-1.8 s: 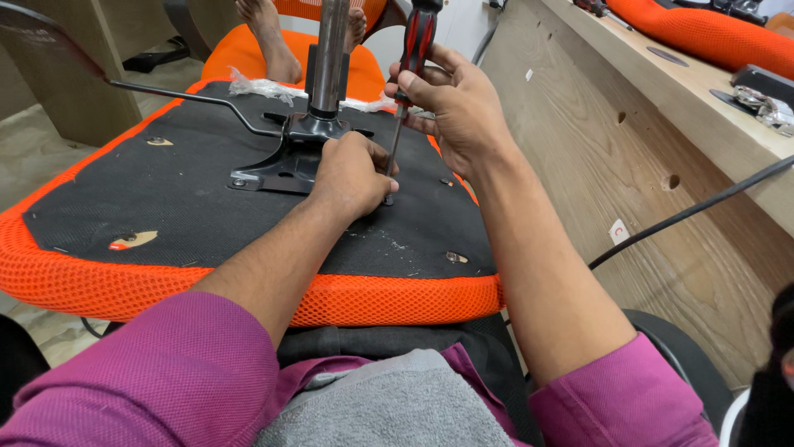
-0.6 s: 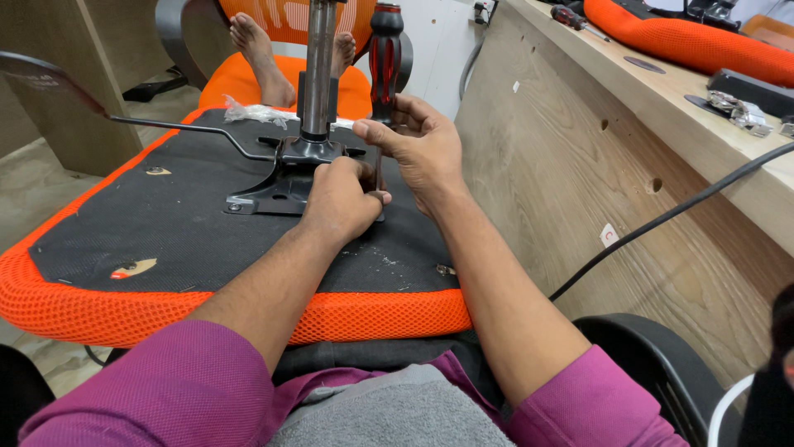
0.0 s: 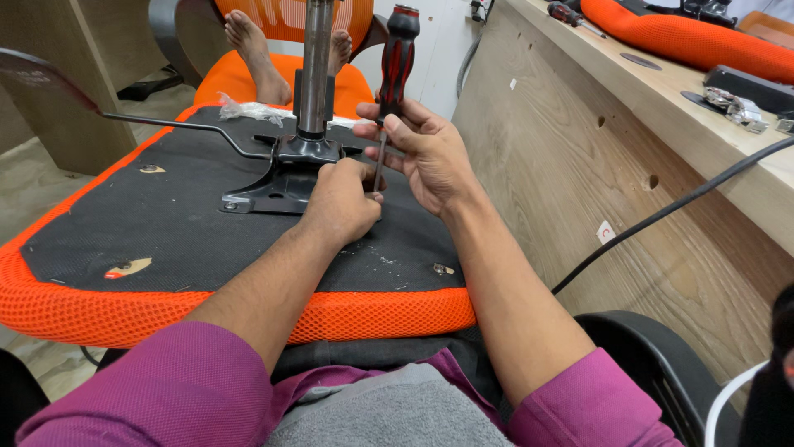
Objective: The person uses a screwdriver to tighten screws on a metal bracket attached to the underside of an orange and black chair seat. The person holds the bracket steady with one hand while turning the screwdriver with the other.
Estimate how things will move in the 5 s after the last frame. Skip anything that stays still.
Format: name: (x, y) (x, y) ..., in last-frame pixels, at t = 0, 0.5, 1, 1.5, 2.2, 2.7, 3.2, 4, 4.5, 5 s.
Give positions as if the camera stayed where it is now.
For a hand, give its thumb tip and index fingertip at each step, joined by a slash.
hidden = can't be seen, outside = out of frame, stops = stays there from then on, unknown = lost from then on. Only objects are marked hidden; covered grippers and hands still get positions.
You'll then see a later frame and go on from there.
right hand: (388, 117)/(377, 98) (377, 116)/(386, 100) (365, 123)/(381, 102) (374, 126)/(389, 92) (364, 131)/(384, 93) (381, 121)/(399, 86) (387, 120)/(400, 89) (364, 124)/(381, 95) (370, 120)/(383, 91) (379, 124)/(383, 95)

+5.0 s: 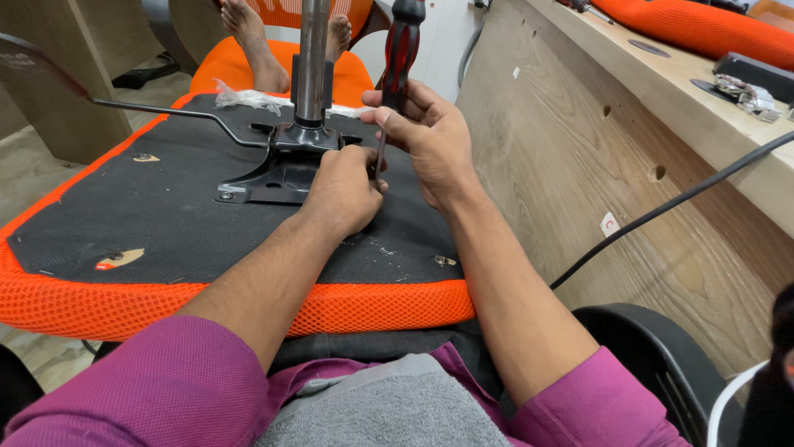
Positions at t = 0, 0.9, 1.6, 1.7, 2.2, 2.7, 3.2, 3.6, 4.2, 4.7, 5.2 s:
left hand: (377, 186)/(379, 172) (379, 186)/(376, 182) (385, 186)/(383, 176) (384, 187)/(384, 176) (382, 187)/(382, 177) (383, 188)/(376, 181) stops
right hand: (379, 110)/(383, 80) (368, 110)/(377, 88) (387, 97)/(379, 85) (393, 105)/(383, 79) (404, 104)/(386, 77) (380, 107)/(378, 83) (382, 99)/(388, 70) (363, 111)/(380, 83) (372, 109)/(386, 89) stops

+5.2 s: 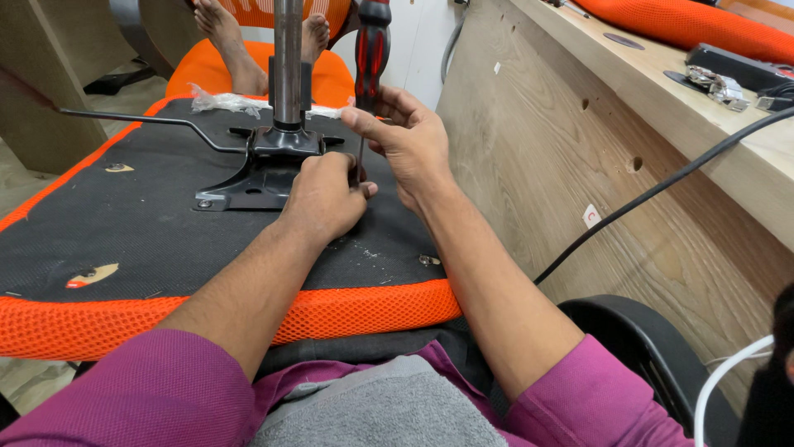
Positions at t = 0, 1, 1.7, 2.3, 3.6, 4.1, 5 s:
left hand: (370, 188)/(358, 185) (364, 181)/(360, 170) (365, 182)/(359, 164) (360, 186)/(358, 168) (362, 184)/(358, 168) (360, 185)/(361, 173) (361, 188)/(359, 177)
right hand: (349, 114)/(362, 91) (368, 95)/(362, 74) (366, 100)/(360, 77) (371, 96)/(360, 82) (369, 96)/(358, 85) (358, 95)/(360, 93) (355, 104)/(361, 91)

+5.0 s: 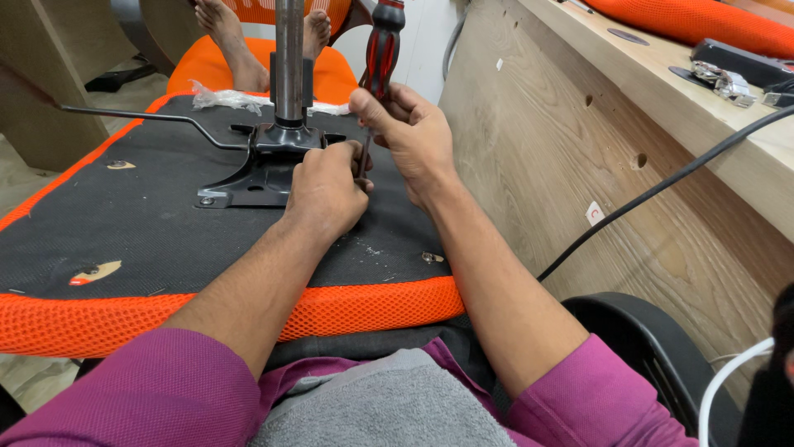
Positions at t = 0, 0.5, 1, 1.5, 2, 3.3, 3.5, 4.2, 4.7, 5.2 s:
red and black screwdriver: (376, 86) (367, 86) (368, 86) (375, 90) (383, 92) (363, 91) (377, 92) (376, 93) (377, 88) (359, 88)
right hand: (357, 100)/(363, 87) (346, 111)/(360, 87) (346, 119)/(357, 81) (359, 108)/(361, 84) (378, 96)/(371, 83) (339, 115)/(358, 88) (363, 96)/(363, 62) (357, 71)/(351, 31) (345, 80)/(369, 66) (347, 74)/outside

